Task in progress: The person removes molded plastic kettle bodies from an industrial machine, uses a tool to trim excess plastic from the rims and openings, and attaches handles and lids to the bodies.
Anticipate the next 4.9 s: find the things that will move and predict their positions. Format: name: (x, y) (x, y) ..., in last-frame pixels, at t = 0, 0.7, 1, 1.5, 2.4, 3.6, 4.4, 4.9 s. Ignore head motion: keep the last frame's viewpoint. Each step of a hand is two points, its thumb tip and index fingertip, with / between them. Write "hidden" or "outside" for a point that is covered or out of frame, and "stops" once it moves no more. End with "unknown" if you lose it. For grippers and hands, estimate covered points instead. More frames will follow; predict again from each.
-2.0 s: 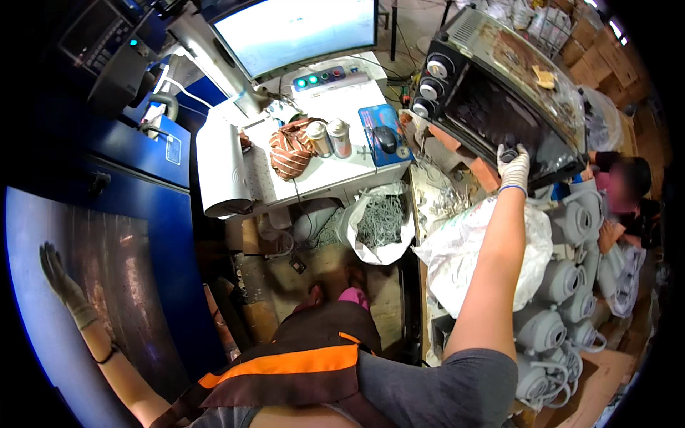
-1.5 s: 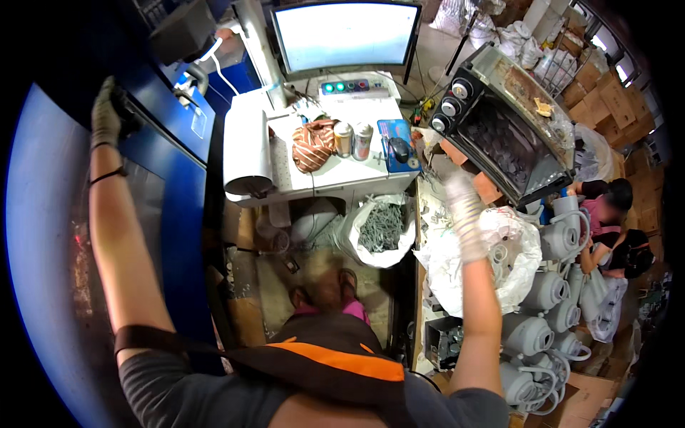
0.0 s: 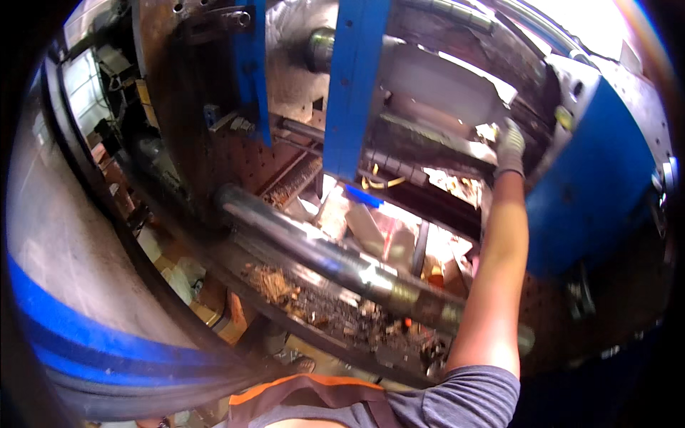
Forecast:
gray plastic kettle body: (441, 88) (504, 250) outside outside hidden hidden hidden hidden
blue sliding machine door with window: (91, 289) (125, 345) (254, 427) hidden hidden hidden hidden hidden
left hand: (142, 346)/(177, 381) (160, 411)/(202, 425) outside unknown
right hand: (497, 120)/(500, 116) (575, 340)/(584, 303) unknown

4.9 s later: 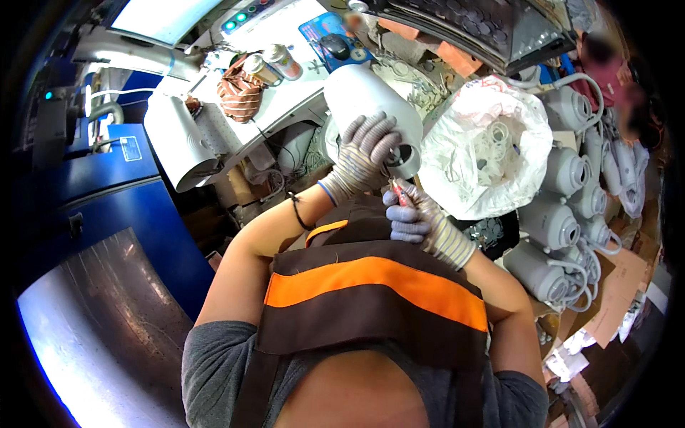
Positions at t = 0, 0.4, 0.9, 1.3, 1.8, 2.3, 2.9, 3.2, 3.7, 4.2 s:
gray plastic kettle body: (371, 116) (403, 90) (489, 159) (484, 150) (472, 145) (412, 116) (250, 144) (243, 125) (318, 145) (324, 157)
red-handled cutting pliers: (399, 193) (489, 142) hidden hidden hidden (484, 156) stops
small trimming knife: hidden (478, 145) (490, 144) (511, 142) hidden hidden hidden hidden hidden hidden
dark gray round plastic disc: hidden hidden hidden hidden hidden hidden hidden (445, 5) (383, 206) (383, 213)
left hand: (392, 162)/(400, 137) (407, 133)/(395, 100) (484, 185)/(525, 139) (448, 201)/(482, 172) (489, 187)/(479, 176) (420, 128)/(404, 93) (203, 128)/(203, 120) (157, 80)/(171, 65) (242, 64)/(260, 60) (241, 73)/(236, 81)
right hand: (405, 180)/(398, 198) (486, 136)/(490, 141) (517, 150)/(510, 147) (515, 154)/(519, 141) (501, 151)/(514, 146) (477, 59)/(475, 59) (442, 10)/(451, 1) (440, 4)/(441, 3) (391, 199)/(391, 199) (386, 211)/(389, 208)

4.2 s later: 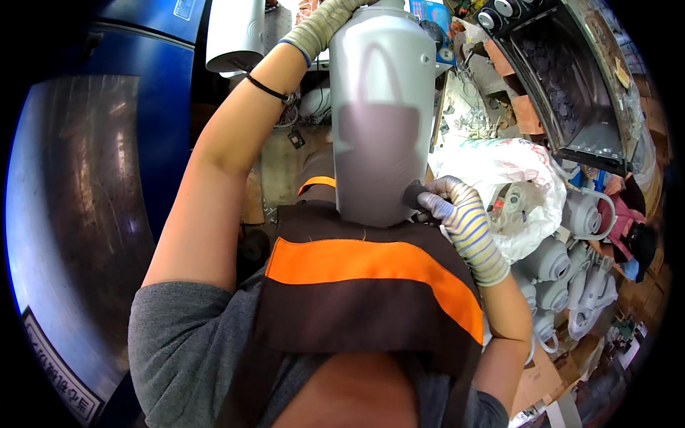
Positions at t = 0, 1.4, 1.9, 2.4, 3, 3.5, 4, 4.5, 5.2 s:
gray plastic kettle body: (383, 116) (385, 102) (371, 83) (362, 86) (365, 88) (364, 81) (347, 100) (369, 112) (372, 109)
dark gray round plastic disc: (414, 195) (417, 190) (412, 185) (396, 184) (401, 180) (394, 171) (344, 187) (384, 169) (392, 177)
left hand: outside outside outside outside outside outside outside (375, 2)/(380, 11) outside
right hand: (420, 195)/(421, 195) (425, 185)/(433, 186) (420, 170)/(411, 169) (405, 174)/(406, 158) (409, 192)/(398, 171) (394, 179)/(387, 184) (502, 201)/(513, 201) (439, 226)/(431, 202) (439, 224)/(425, 198)

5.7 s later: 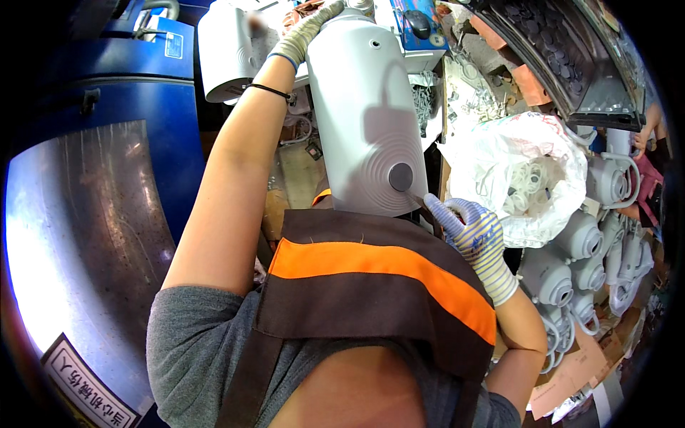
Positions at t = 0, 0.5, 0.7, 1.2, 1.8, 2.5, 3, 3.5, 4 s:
gray plastic kettle body: (227, 53) (227, 53) (227, 53) (227, 53) (227, 53) (227, 53) (228, 51) (154, 119) (251, 195)
gray plastic kettle body: (366, 112) (367, 115) (364, 121) (375, 114) (364, 109) (310, 114) (321, 95) (237, 36) (223, 55)
small trimming knife: (422, 203) (421, 208) (401, 199) (437, 208) hidden hidden hidden hidden hidden
dark gray round plastic disc: (400, 177) (402, 182) (393, 179) (421, 185) (413, 170) hidden hidden hidden hidden
left hand: (341, 1)/(343, 2) (349, 9)/(351, 15) (349, 17)/(346, 21) (363, 4)/(366, 8) (331, 1)/(337, 4) (292, 29)/(303, 39) (221, 77)/(232, 77) (186, 141)/(167, 136) (251, 200)/(257, 200)
right hand: (452, 219)/(426, 195) (444, 225)/(431, 197) (421, 219)/(415, 198) (477, 223)/(455, 202) (481, 188)/(501, 162) (400, 192)/(391, 130) (404, 119)/(395, 94) (310, 32)/(320, 20) (288, 74)/(295, 73)

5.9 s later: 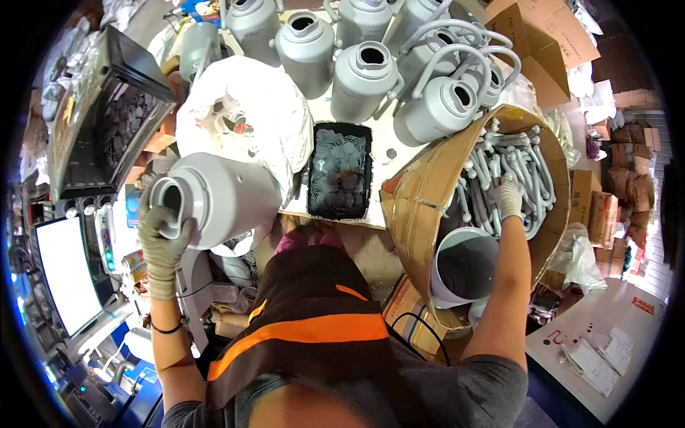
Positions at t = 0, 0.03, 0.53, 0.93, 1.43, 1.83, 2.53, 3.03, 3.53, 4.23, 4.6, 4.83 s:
gray plastic kettle body: (216, 200) (214, 202) (216, 199) (193, 199) (173, 206) (143, 209) (182, 209) (179, 54) outside hidden hidden hidden
curved gray kettle handle: hidden hidden (495, 137) (236, 36) (194, 119) (148, 133) (173, 134) hidden outside hidden hidden hidden
left hand: (185, 222)/(169, 219) (185, 225)/(167, 224) (195, 226)/(173, 225) (206, 218)/(176, 207) (205, 232)/(177, 223) (159, 203)/(136, 179) (198, 172)/(208, 159) (118, 158)/(86, 138) outside outside outside outside
right hand: (496, 175)/(503, 173) (494, 175)/(502, 171) (496, 147)/(503, 150) (315, 99)/(305, 94) (236, 125)/(239, 141) (201, 144)/(210, 116) (230, 190)/(246, 164) outside outside (225, 131)/(222, 120) (199, 385)/(193, 379) outside

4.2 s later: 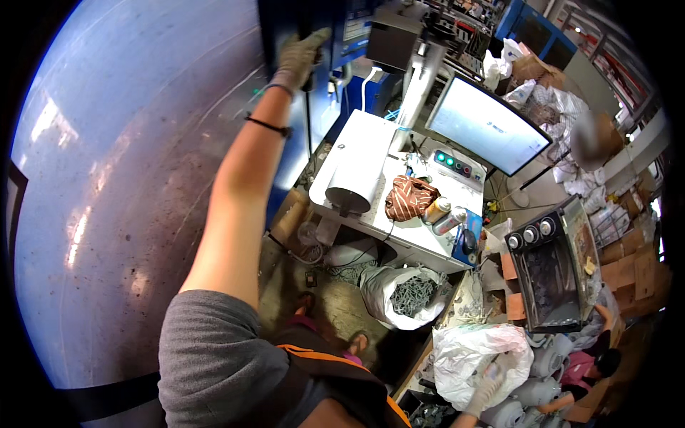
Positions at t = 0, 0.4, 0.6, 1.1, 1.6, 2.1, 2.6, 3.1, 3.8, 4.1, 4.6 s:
gray plastic kettle body: hidden hidden hidden (37, 164) (45, 145) (115, 147) (332, 244) (350, 272) (419, 314) (431, 324) (440, 340)
blue sliding machine door with window: (139, 182) (91, 185) (70, 320) hidden hidden (85, 394) (136, 202) (168, 137) (500, 271) stops
left hand: (329, 32)/(317, 41) (265, 86)/(259, 103) (105, 266)/(148, 283) (92, 382)/(115, 384) (83, 364)/(103, 368) (110, 379)/(135, 379) (186, 146)/(210, 130) (326, 36)/(318, 42) (411, 339)/(440, 323) (430, 349)/(449, 337) (448, 360)/(457, 355)
right hand: (496, 369)/(501, 366) (340, 239)/(343, 229) (235, 196)/(236, 191) (60, 128)/(60, 128) (66, 95)/(65, 103) (167, 76)/(161, 70) (329, 239)/(344, 236) (356, 274)/(371, 279) (470, 354)/(474, 356) (483, 367)/(486, 368) (473, 364)/(476, 363)

